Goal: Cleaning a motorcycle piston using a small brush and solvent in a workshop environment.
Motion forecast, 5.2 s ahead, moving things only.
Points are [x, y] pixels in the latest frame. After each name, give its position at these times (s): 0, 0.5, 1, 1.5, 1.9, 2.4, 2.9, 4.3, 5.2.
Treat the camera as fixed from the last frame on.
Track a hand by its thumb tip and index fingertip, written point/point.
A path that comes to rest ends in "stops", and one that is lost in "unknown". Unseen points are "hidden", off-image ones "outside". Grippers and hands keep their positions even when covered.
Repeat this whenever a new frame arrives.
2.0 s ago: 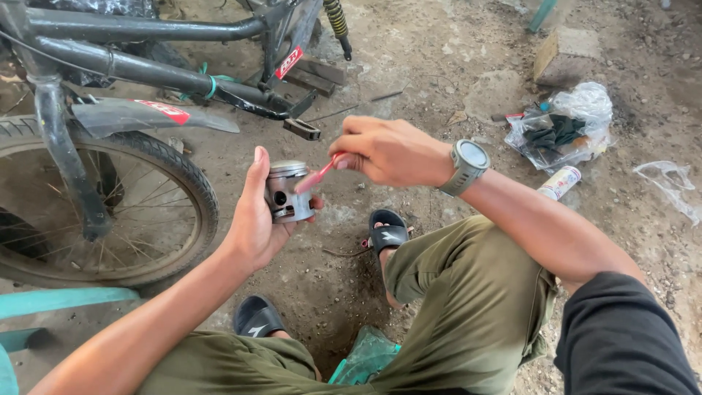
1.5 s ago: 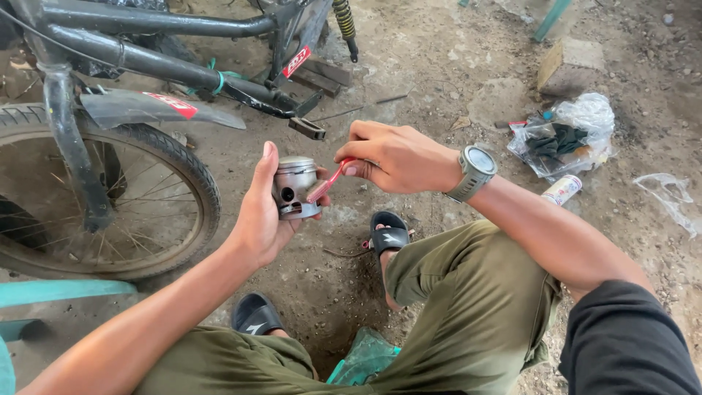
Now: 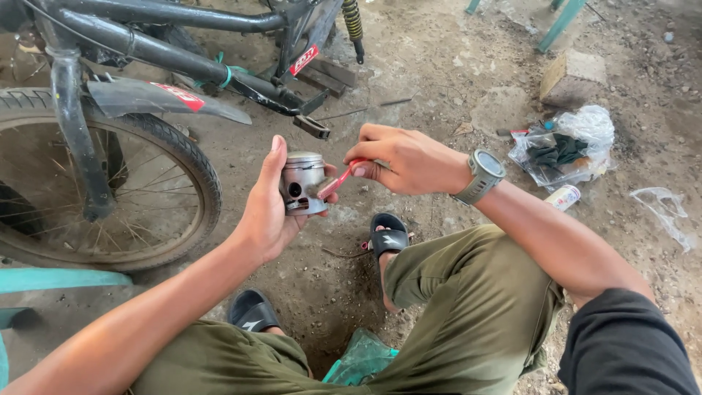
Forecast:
red and pink toothbrush: [342, 178] [347, 166] [348, 162] [346, 184] [348, 165] [343, 180] [346, 172] [344, 176] [346, 181]
right hand: [351, 169]/[352, 164] [355, 161]/[356, 159] [355, 155]/[357, 151] [353, 176]/[354, 169] [355, 160]/[354, 154] [351, 171]/[351, 164] [354, 164]/[354, 161] [349, 168]/[353, 168] [355, 170]/[356, 165]

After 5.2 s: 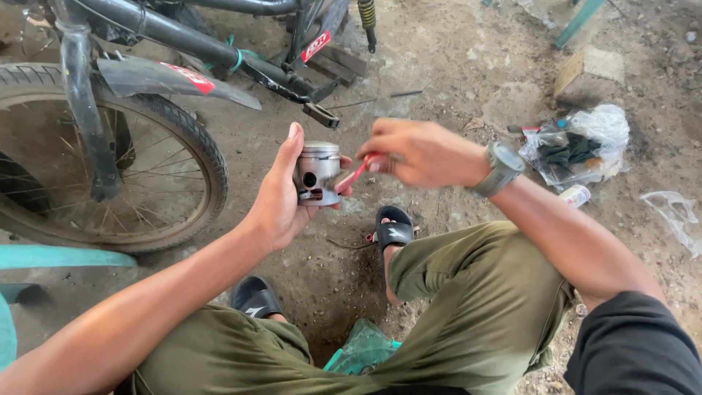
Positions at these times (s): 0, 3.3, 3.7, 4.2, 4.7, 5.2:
silver metal piston: [318, 173] [329, 185] [351, 188] [356, 201] [357, 198] [369, 221]
red and pink toothbrush: [358, 172] [377, 177] [395, 170] [406, 177] [410, 159] [421, 144]
left hand: [292, 130]/[340, 160] [304, 155]/[353, 160] [352, 218]/[353, 160] [364, 238]/[358, 173] [369, 237]/[355, 167] [376, 251]/[360, 182]
right hand: [368, 161]/[368, 156] [391, 170]/[377, 161] [401, 164]/[390, 146] [403, 168]/[395, 159] [404, 146]/[403, 143] [395, 151]/[372, 141]

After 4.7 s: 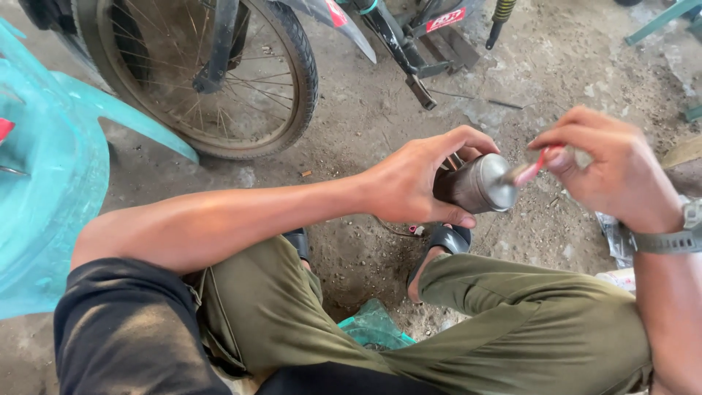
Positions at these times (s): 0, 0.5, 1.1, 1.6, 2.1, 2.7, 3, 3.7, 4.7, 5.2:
silver metal piston: [476, 184] [485, 212] [336, 186] [307, 170] [340, 157] [389, 154] [437, 164] [488, 156] [473, 167] [470, 163]
red and pink toothbrush: [534, 168] [540, 158] [397, 131] [373, 135] [390, 132] [441, 151] [481, 150] [524, 147] [504, 162] [502, 154]
left hand: [470, 227]/[491, 153] [471, 243]/[503, 170] [355, 226]/[328, 148] [329, 207]/[300, 138] [349, 192]/[339, 124] [387, 184]/[402, 127] [432, 204]/[457, 140] [475, 189]/[510, 130] [467, 200]/[488, 142] [468, 195]/[487, 131]
right hand: [537, 153]/[534, 149] [507, 154]/[487, 134] [404, 136]/[360, 128] [372, 128]/[352, 119] [392, 124]/[378, 122] [451, 139]/[439, 152] [503, 133]/[478, 151] [553, 136]/[529, 144] [527, 152]/[508, 149] [521, 139]/[517, 147]

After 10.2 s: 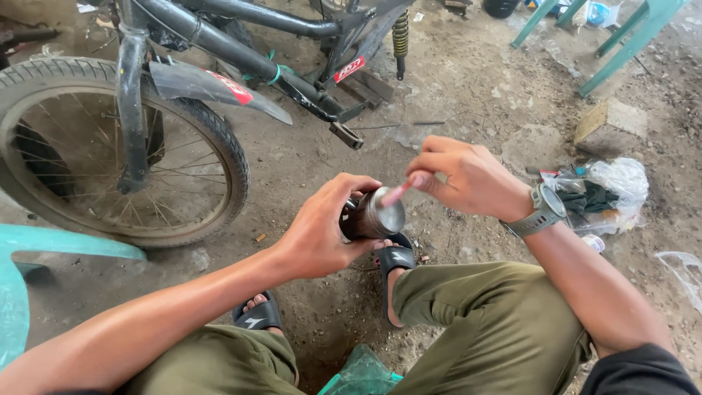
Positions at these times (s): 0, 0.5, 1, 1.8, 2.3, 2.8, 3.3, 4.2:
red and pink toothbrush: [401, 190] [399, 183] [400, 189] [403, 197] [400, 204] [400, 202] [399, 192] [395, 203]
right hand: [406, 175]/[410, 177] [405, 173]/[410, 170] [403, 175]/[410, 176] [400, 186]/[405, 185] [401, 192]/[405, 190] [405, 188]/[411, 189] [406, 176]/[415, 182] [400, 190]/[409, 191]

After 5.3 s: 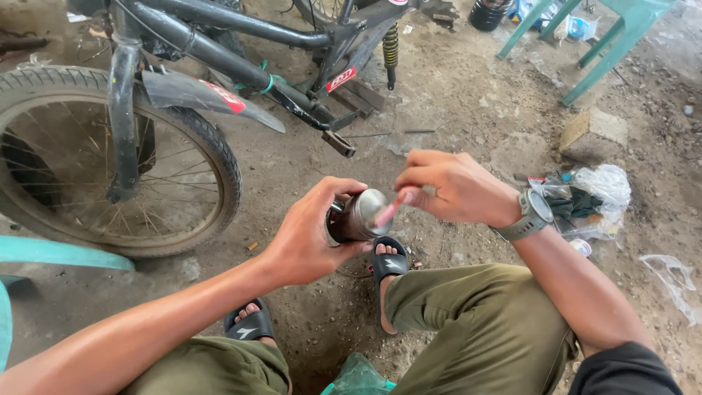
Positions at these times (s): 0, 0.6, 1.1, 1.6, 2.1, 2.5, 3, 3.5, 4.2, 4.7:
red and pink toothbrush: [395, 207] [397, 209] [401, 207] [406, 201] [405, 202] [405, 207] [406, 207] [408, 206] [411, 192] [407, 200]
left hand: [370, 245]/[363, 184] [371, 244]/[359, 181] [367, 244]/[357, 184] [367, 245]/[357, 184] [368, 245]/[357, 183] [369, 246]/[357, 183] [370, 247]/[356, 183] [367, 245]/[355, 180] [368, 247]/[356, 172] [372, 248]/[363, 181]
right hand: [395, 194]/[402, 195] [396, 202]/[401, 189] [400, 202]/[405, 182] [406, 197]/[408, 175] [405, 197]/[408, 176] [403, 202]/[403, 180] [404, 205]/[406, 182] [407, 203]/[413, 181] [409, 185]/[419, 170] [403, 190]/[412, 182]

